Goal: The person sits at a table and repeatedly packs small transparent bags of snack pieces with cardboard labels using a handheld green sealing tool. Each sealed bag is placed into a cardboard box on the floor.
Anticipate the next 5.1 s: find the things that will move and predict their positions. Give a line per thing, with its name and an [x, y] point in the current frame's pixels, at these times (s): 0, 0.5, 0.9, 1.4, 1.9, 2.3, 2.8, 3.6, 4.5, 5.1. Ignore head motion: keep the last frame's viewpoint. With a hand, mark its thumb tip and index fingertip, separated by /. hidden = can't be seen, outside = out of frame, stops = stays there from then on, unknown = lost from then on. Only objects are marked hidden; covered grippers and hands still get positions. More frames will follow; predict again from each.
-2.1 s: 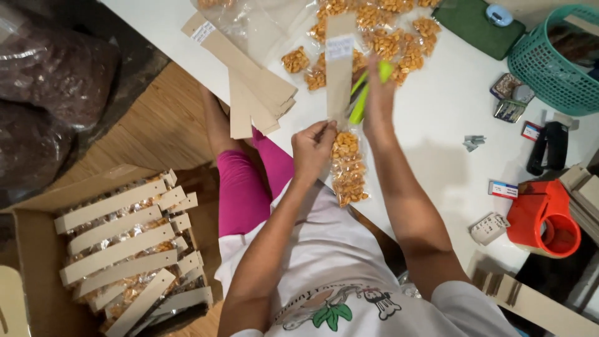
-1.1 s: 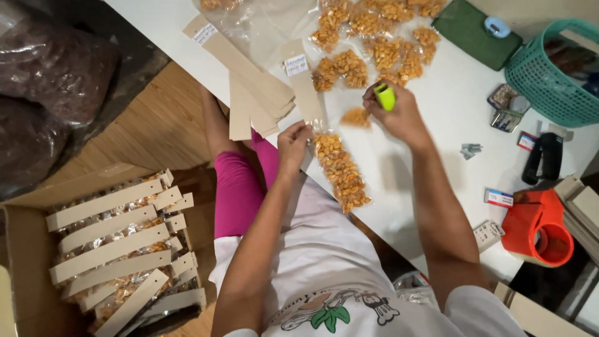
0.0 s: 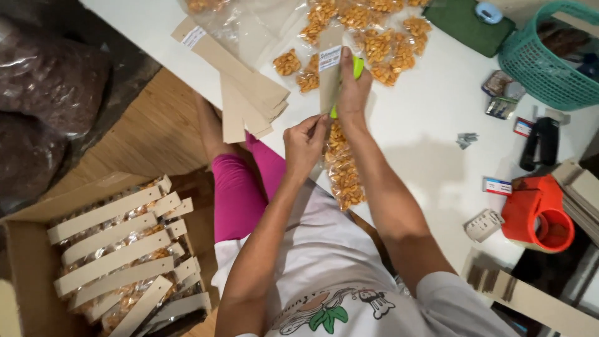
lime green stapler: [350, 80] [392, 74] [396, 101] [354, 105] [361, 89] [357, 81] [389, 104] [375, 90] [401, 60] [380, 109]
labeled cardboard strip: [333, 110] [318, 129] [324, 131] [329, 132] [339, 131] [341, 132] [326, 140] [338, 141] [331, 151] [339, 154]
small clear snack bag: [337, 133] [331, 140] [331, 140] [335, 152] [343, 152] [344, 154] [333, 156] [342, 161] stops
small clear snack bag: hidden [380, 71] [371, 102] [329, 133] [341, 134] [342, 139] [325, 138] [338, 147] [331, 147] [336, 147]
small clear snack bag: hidden hidden hidden [384, 105] [384, 105] [384, 105] [366, 118] [333, 130] [325, 134] [329, 135]
small clear snack bag: hidden hidden hidden [378, 64] [378, 64] [378, 64] [378, 64] [378, 64] [379, 65] [352, 83]
left hand: [324, 119]/[329, 117] [309, 124]/[313, 128] [311, 124]/[310, 119] [316, 119]/[322, 121] [328, 120]/[332, 122] [330, 125]/[338, 124] [306, 121]/[310, 120] [321, 118]/[324, 118] [309, 121]/[314, 130] [312, 116]/[314, 114]
right hand: [346, 52]/[334, 66] [383, 78]/[400, 65] [382, 106]/[390, 89] [334, 114]/[336, 96] [367, 56]/[353, 74] [354, 55]/[340, 70] [371, 124]/[382, 114] [360, 74]/[356, 82] [388, 56]/[416, 53] [361, 94]/[364, 94]

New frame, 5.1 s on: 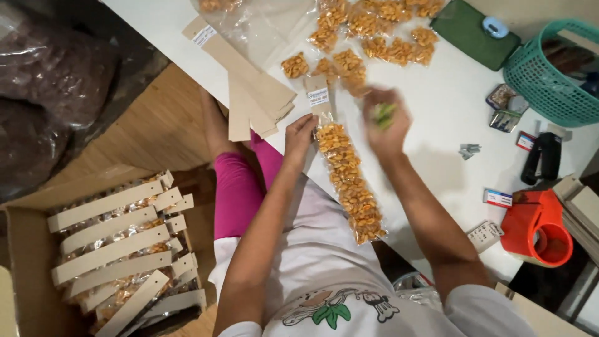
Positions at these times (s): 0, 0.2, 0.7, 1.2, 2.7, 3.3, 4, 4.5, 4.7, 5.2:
lime green stapler: [383, 113] [344, 154] [380, 109] [361, 76] [392, 143] [389, 142] [342, 101] [347, 100] [350, 101] [369, 74]
labeled cardboard strip: [341, 157] [340, 156] [343, 158] [348, 156] [102, 216] stops
labeled cardboard strip: [241, 64] [241, 64] [241, 64] [241, 64] [241, 64] [237, 68] [220, 79] [281, 48] [283, 50] [300, 58]
small clear snack bag: [331, 137] [329, 139] [336, 144] [344, 143] hidden hidden hidden hidden hidden hidden
small clear snack bag: [357, 87] [324, 123] [333, 127] [342, 130] hidden hidden hidden hidden hidden hidden
small clear snack bag: hidden hidden hidden hidden [315, 86] [315, 86] [316, 97] [323, 135] [327, 133] [328, 135]
left hand: [315, 118]/[318, 116] [307, 123]/[314, 123] [322, 113]/[327, 116] [333, 116]/[327, 137] [184, 191]/[180, 181] [267, 91]/[249, 94] [243, 112]/[241, 108] [295, 92]/[294, 84] [308, 113]/[304, 106] [314, 119]/[317, 119]
right hand: [365, 98]/[369, 98] [333, 156]/[337, 142] [362, 109]/[365, 96] [355, 52]/[356, 78] [381, 125]/[382, 133] [377, 125]/[377, 135] [324, 107]/[329, 96] [318, 111]/[324, 99] [320, 109]/[329, 92] [382, 39]/[364, 54]

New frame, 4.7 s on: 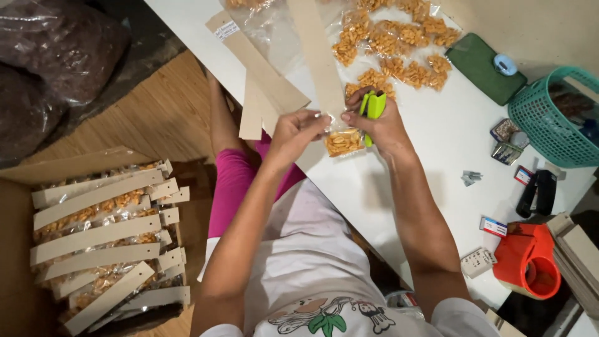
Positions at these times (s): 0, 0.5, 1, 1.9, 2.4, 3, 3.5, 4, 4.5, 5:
lime green stapler: [373, 112] [397, 89] [370, 87] [373, 142] [369, 148] [374, 110] [354, 113] [377, 132] [351, 138] [359, 104]
labeled cardboard strip: [318, 54] [336, 64] [352, 58] [308, 75] [311, 69] [368, 70] [284, 89] [277, 94] [297, 81] [353, 74]
small clear snack bag: [343, 141] [345, 143] [343, 137] [340, 145] [338, 150] [352, 156] [323, 160] [324, 159] [327, 163] [339, 164]
small clear snack bag: [375, 96] [375, 96] [375, 96] [337, 148] [337, 139] [352, 150] [320, 151] [318, 150] [324, 155] [341, 156]
small clear snack bag: hidden hidden hidden [338, 107] [338, 107] [338, 107] [336, 120] [347, 137] [322, 140] [342, 145]
left hand: [331, 119]/[326, 112] [336, 125]/[338, 126] [337, 127]/[339, 124] [319, 135]/[319, 128] [324, 123]/[327, 122] [348, 136]/[350, 142] [300, 129]/[300, 126] [297, 128]/[297, 124] [308, 126]/[310, 122] [336, 130]/[335, 138]
right hand: [342, 116]/[352, 101] [416, 58]/[395, 70] [366, 60]/[360, 78] [351, 140]/[355, 138] [348, 138]/[352, 141] [384, 75]/[365, 85] [343, 126]/[355, 118] [359, 143]/[361, 135] [332, 145]/[337, 138] [371, 71]/[357, 77]

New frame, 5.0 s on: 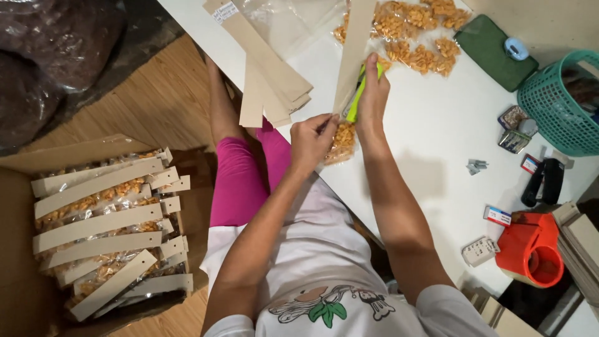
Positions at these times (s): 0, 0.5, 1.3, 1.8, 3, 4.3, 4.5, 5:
lime green stapler: [360, 91] [385, 74] [352, 96] [354, 94] [356, 119] [385, 87] [390, 89] [372, 113]
labeled cardboard strip: [354, 58] [302, 82] [314, 76] [339, 74] [313, 84] [329, 105] [330, 105] [339, 99]
small clear snack bag: [339, 154] [334, 164] [336, 167] [338, 168] [346, 170] [355, 183] [357, 183] [361, 188]
small clear snack bag: [341, 145] [330, 154] [333, 157] [339, 158] [342, 161] [352, 171] [354, 172] [357, 177]
small clear snack bag: [343, 134] [327, 139] [331, 146] [341, 147] [338, 151] [349, 160] [351, 161] [354, 166]
small clear snack bag: [360, 82] [360, 82] [329, 131] [342, 134] [334, 140] [347, 148] [348, 148] [352, 153]
small clear snack bag: [375, 66] [375, 66] [375, 66] [375, 66] [328, 124] [344, 134] [345, 133] [351, 142]
small clear snack bag: hidden hidden [399, 53] [399, 53] [399, 53] [387, 80] [386, 100] [348, 127]
left hand: [336, 118]/[335, 127] [311, 123]/[309, 120] [317, 114]/[321, 115] [330, 121]/[333, 130] [318, 109]/[320, 109] [328, 120]/[328, 123] [329, 117]/[331, 119] [322, 103]/[333, 118]
right hand: [374, 55]/[358, 62] [372, 79]/[382, 82] [333, 111]/[335, 100] [365, 56]/[352, 78] [333, 131]/[344, 125] [381, 95]/[388, 81] [383, 106]/[386, 81] [347, 125]/[353, 107]

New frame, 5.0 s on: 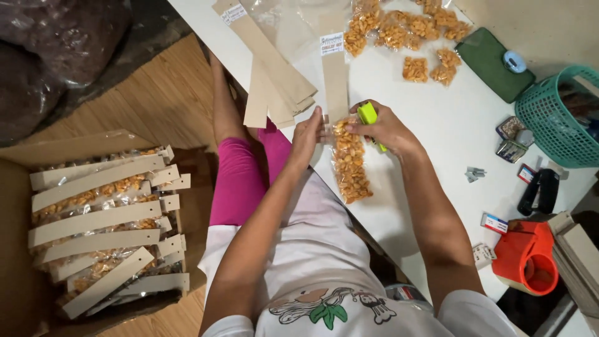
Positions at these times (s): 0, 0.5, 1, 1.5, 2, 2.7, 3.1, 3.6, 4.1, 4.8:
lime green stapler: [370, 118] [394, 92] [371, 84] [388, 104] [387, 100] [387, 81] [384, 78] [452, 69] [390, 122] [401, 86]
labeled cardboard strip: [338, 103] [353, 97] [350, 101] [333, 120] [340, 110] [351, 110] [358, 110] [341, 133] [350, 120] [373, 127]
small clear snack bag: [357, 192] [358, 191] [359, 193] [364, 196] [364, 197] [371, 195] [371, 197] [373, 211] [378, 204] [382, 204]
small clear snack bag: [353, 181] [356, 179] [357, 182] [360, 184] [360, 186] [367, 185] [369, 187] [369, 200] [374, 193] [378, 193]
small clear snack bag: [350, 169] [355, 169] [356, 170] [356, 173] [357, 175] [365, 176] [367, 176] [364, 189] [369, 183] [376, 182]
small clear snack bag: [349, 157] [355, 158] [354, 159] [353, 162] [355, 166] [362, 165] [365, 166] [360, 178] [366, 171] [374, 171]
small clear snack bag: [348, 146] [355, 146] [353, 147] [349, 149] [353, 150] [360, 154] [364, 154] [356, 165] [363, 161] [374, 160]
small clear snack bag: [345, 131] [357, 131] [354, 135] [346, 135] [350, 137] [359, 142] [363, 143] [352, 152] [361, 148] [375, 150]
small clear snack bag: [415, 68] [415, 68] [415, 68] [403, 82] [352, 141] [357, 130] [362, 132] [347, 140] [357, 139] [373, 141]
small clear snack bag: [443, 74] [443, 74] [443, 74] [443, 74] [443, 74] [443, 74] [443, 74] [441, 78] [358, 124] [377, 131]
left hand: [321, 106]/[331, 122] [345, 118]/[349, 121] [344, 121]/[341, 137] [329, 121]/[327, 120] [333, 120]/[333, 113] [345, 115]/[346, 129] [355, 118]/[354, 127] [332, 126]/[332, 129] [337, 111]/[342, 110] [364, 116]/[358, 131]
right hand: [345, 129]/[351, 111] [413, 60]/[389, 76] [369, 60]/[355, 79] [397, 104]/[400, 96] [373, 116]/[375, 114] [405, 45]/[378, 65] [382, 53]/[367, 72] [442, 74]/[463, 63] [370, 125]/[371, 120] [419, 51]/[396, 70]

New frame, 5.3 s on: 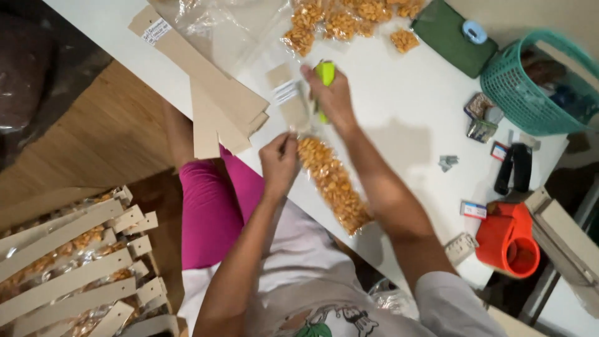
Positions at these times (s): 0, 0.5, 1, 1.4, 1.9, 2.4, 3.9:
lime green stapler: [324, 84] [296, 7] [383, 83] [332, 123] [350, 107] [341, 96] [341, 132]
labeled cardboard strip: [310, 145] [308, 142] [304, 144] [310, 149] [315, 152] [324, 160] [319, 178]
small clear snack bag: [357, 222] [351, 209] [342, 225] [343, 232] [346, 232] [346, 237] [356, 255]
small clear snack bag: [349, 211] [343, 199] [335, 212] [338, 219] [340, 220] [341, 225] [349, 241]
small clear snack bag: [342, 199] [336, 188] [330, 200] [332, 208] [334, 208] [336, 213] [343, 229]
small clear snack bag: [334, 189] [329, 178] [324, 189] [327, 196] [329, 197] [331, 201] [336, 216]
small clear snack bag: [328, 178] [322, 168] [319, 178] [321, 185] [323, 185] [327, 189] [330, 204]
small clear snack bag: [322, 168] [317, 158] [314, 167] [315, 173] [319, 174] [324, 178] [324, 192]
small clear snack bag: [316, 157] [311, 149] [310, 156] [311, 162] [315, 163] [322, 168] [318, 182]
small clear snack bag: [312, 148] [308, 142] [304, 146] [308, 149] [313, 153] [320, 159] [313, 172]
small clear snack bag: [299, 39] [300, 42] [347, 111] [304, 145] [311, 142] [319, 148] [308, 162]
left hand: [293, 137]/[297, 146] [289, 131]/[294, 130] [288, 130]/[288, 125] [285, 130]/[288, 121] [297, 126]/[301, 125] [307, 129]/[301, 148] [291, 136]/[295, 130]
right hand: [305, 67]/[314, 81] [289, 12]/outside [366, 89]/[377, 77] [309, 117]/[318, 121] [329, 96]/[333, 98] [356, 48]/[332, 69] [312, 142]/[316, 112]

